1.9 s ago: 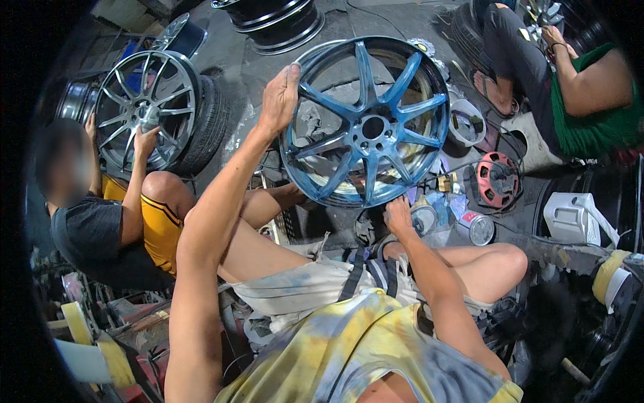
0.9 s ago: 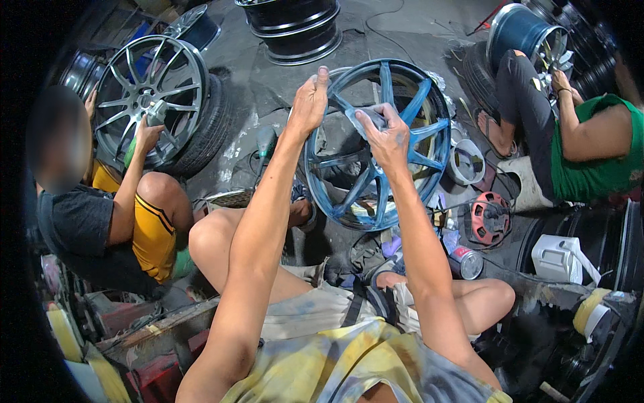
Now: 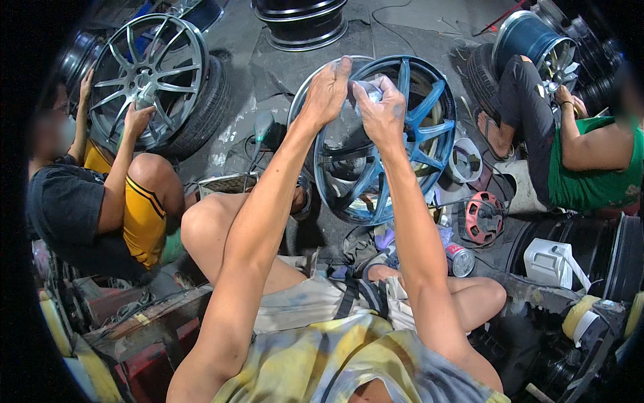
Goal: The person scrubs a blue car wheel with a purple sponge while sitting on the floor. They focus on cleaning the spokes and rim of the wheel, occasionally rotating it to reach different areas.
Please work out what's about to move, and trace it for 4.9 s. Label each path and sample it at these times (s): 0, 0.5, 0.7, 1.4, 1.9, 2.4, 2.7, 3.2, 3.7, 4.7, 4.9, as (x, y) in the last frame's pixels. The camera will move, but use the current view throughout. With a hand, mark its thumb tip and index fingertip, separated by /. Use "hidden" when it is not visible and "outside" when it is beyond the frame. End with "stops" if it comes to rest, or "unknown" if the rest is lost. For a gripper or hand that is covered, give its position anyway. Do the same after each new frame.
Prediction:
blue alloy car wheel: (377, 141) (384, 140) (387, 141) (369, 144) (364, 153) (363, 151) (363, 152) (365, 153) (365, 151) (355, 159) (358, 159)
gray-blue sandpaper piece: (366, 94) (455, 185) (427, 224) (419, 223) (446, 222) hidden hidden hidden hidden hidden hidden
worn blue-purple patterned sandpaper: (445, 237) (445, 237) (445, 237) (445, 237) (445, 237) (445, 237) (445, 237) (445, 237) (442, 233) (392, 211) (387, 204)
left hand: (349, 59)/(346, 74) (370, 94)/(349, 74) (360, 79)/(344, 73) (345, 66)/(337, 64) (352, 60)/(339, 61) (351, 64)/(347, 63) (350, 64)/(346, 65) (354, 64)/(350, 66) (354, 64)/(347, 63) (364, 78)/(358, 75) (366, 82)/(358, 80)
right hand: (357, 89)/(366, 98) (458, 186)/(455, 189) (428, 220)/(431, 220) (418, 222)/(424, 221) (442, 225)/(447, 225) (427, 222)/(430, 223) (430, 222)/(431, 225) (404, 230)/(412, 221) (438, 237)/(449, 236) (384, 210)/(395, 209) (376, 206)/(384, 205)

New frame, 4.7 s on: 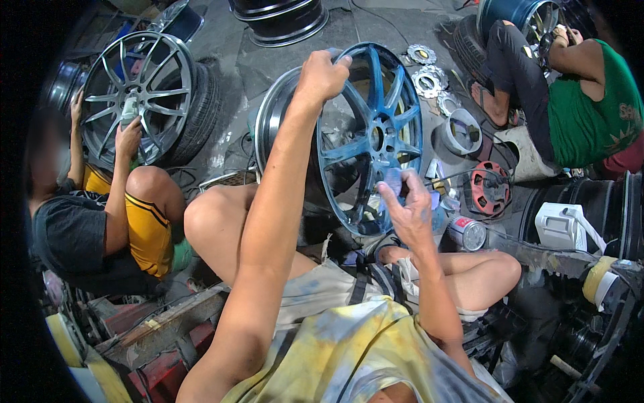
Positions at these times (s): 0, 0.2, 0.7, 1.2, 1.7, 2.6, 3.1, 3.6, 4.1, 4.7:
worn blue-purple patterned sandpaper: (392, 183) (386, 177) (385, 182) (370, 178) (374, 182) (375, 178) (379, 177) (378, 177) (381, 175) (380, 172)
left hand: (348, 59)/(342, 57) (349, 62)/(342, 61) (342, 66)/(333, 69) (341, 68)/(334, 68) (343, 68)/(337, 70) (347, 69)/(342, 72) (351, 69)/(345, 66) (354, 65)/(345, 65) (355, 70)/(347, 72) (345, 64)/(340, 62)
right hand: (385, 186)/(397, 184) (377, 182)/(385, 181) (385, 182)/(381, 186) (363, 181)/(365, 174) (358, 184)/(361, 172) (360, 183)/(360, 171) (366, 183)/(368, 176) (366, 182)/(368, 175) (366, 180)/(366, 172) (374, 165)/(373, 165)

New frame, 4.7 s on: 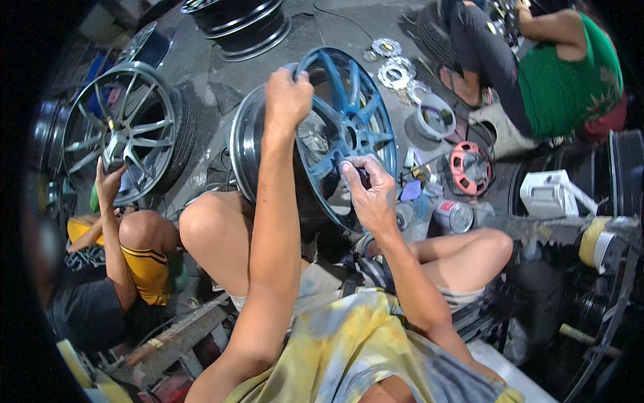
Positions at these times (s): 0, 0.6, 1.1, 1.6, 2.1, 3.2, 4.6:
worn blue-purple patterned sandpaper: (352, 171) (362, 173) (359, 187) (365, 173) (362, 181) (372, 190) (347, 179)
right hand: (346, 165)/(346, 165) (364, 172)/(363, 173) (370, 172)/(368, 178) (363, 176)/(365, 172) (374, 192)/(369, 180) (367, 185)/(360, 175) (335, 175)/(339, 181)

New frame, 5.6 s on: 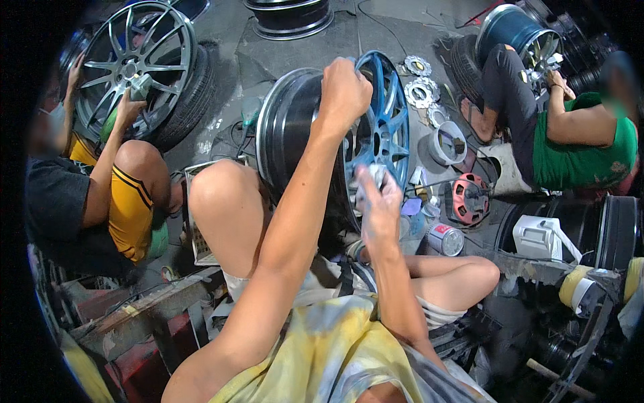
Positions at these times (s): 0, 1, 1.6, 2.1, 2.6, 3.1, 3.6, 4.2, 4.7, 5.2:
blue alloy car wheel: (344, 140) (344, 136) (349, 137) (353, 136) (351, 134) (350, 134) (355, 135) (354, 138) (370, 135) (349, 130)
worn blue-purple patterned sandpaper: (372, 177) (367, 177) (369, 174) (371, 174) (358, 164) (353, 173) (356, 155) (430, 205) hidden hidden
purple sanding pad: (412, 207) (412, 207) (412, 207) (412, 207) (412, 207) (412, 207) (412, 207) (412, 207) (416, 204) (414, 118)
left hand: (358, 72)/(354, 74) (359, 68)/(355, 69) (356, 68)/(353, 69) (332, 66)/(333, 58) (334, 66)/(334, 59) (334, 66)/(334, 60) (334, 63)/(333, 57) (330, 62)/(329, 57) (365, 61)/(368, 57) (385, 99)/(376, 88)
right hand: (360, 167)/(362, 176) (357, 165)/(359, 174) (356, 166)/(358, 174) (360, 165)/(371, 169) (356, 169)/(360, 162) (349, 175)/(356, 172) (357, 165)/(359, 156) (424, 201)/(435, 203) (408, 205)/(414, 204) (410, 130)/(407, 124)

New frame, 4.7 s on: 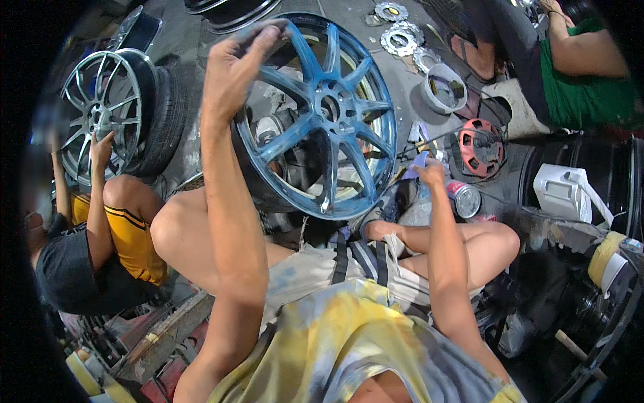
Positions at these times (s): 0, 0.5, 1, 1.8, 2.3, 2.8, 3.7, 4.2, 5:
blue alloy car wheel: (310, 116) (281, 120) (277, 124) (277, 124) (289, 120) stops
purple sanding pad: (417, 165) (338, 81) (293, 81) (281, 73) (284, 142) (265, 151) (256, 167) (239, 150) (247, 186)
left hand: (272, 35)/(282, 27) (313, 67)/(305, 57) (307, 77)/(303, 65) (303, 70)/(302, 63) (263, 35)/(257, 31) (263, 44)/(262, 46) stops
right hand: (410, 166)/(418, 162) (364, 92)/(362, 85) (320, 85)/(314, 73) (325, 74)/(329, 65) (311, 145)/(313, 131) (302, 152)/(311, 161) (296, 159)/(302, 166) (287, 159)/(277, 141) (286, 173)/(278, 157)

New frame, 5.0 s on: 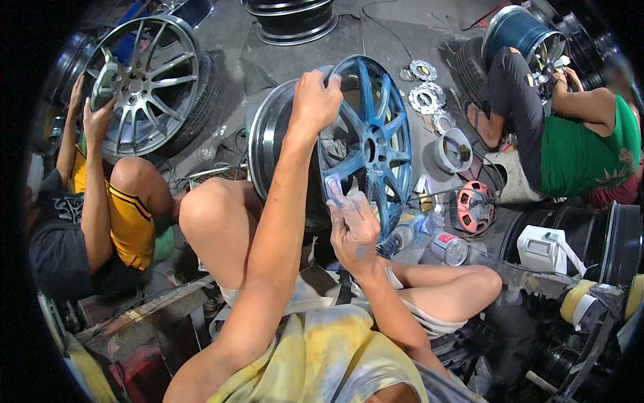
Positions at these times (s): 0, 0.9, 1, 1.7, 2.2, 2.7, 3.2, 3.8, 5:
blue alloy car wheel: (342, 148) (346, 147) (344, 147) (348, 147) (344, 147) (343, 146) (345, 149) (344, 147) (368, 144)
purple sanding pad: (335, 188) (331, 181) (332, 193) (329, 175) (330, 194) (334, 187) (344, 177) (343, 188) (383, 135)
left hand: (339, 73)/(334, 73) (334, 75)/(332, 70) (332, 73)/(330, 68) (334, 75)/(330, 73) (332, 73)/(328, 71) (335, 74)/(333, 70) (339, 73)/(333, 69) (337, 74)/(335, 71) (400, 69)/(397, 66)
right hand: (335, 190)/(334, 174) (331, 198)/(331, 181) (332, 201)/(331, 183) (335, 197)/(329, 175) (335, 208)/(330, 184) (337, 195)/(333, 174) (344, 189)/(343, 166) (349, 195)/(345, 177) (390, 147)/(391, 146)

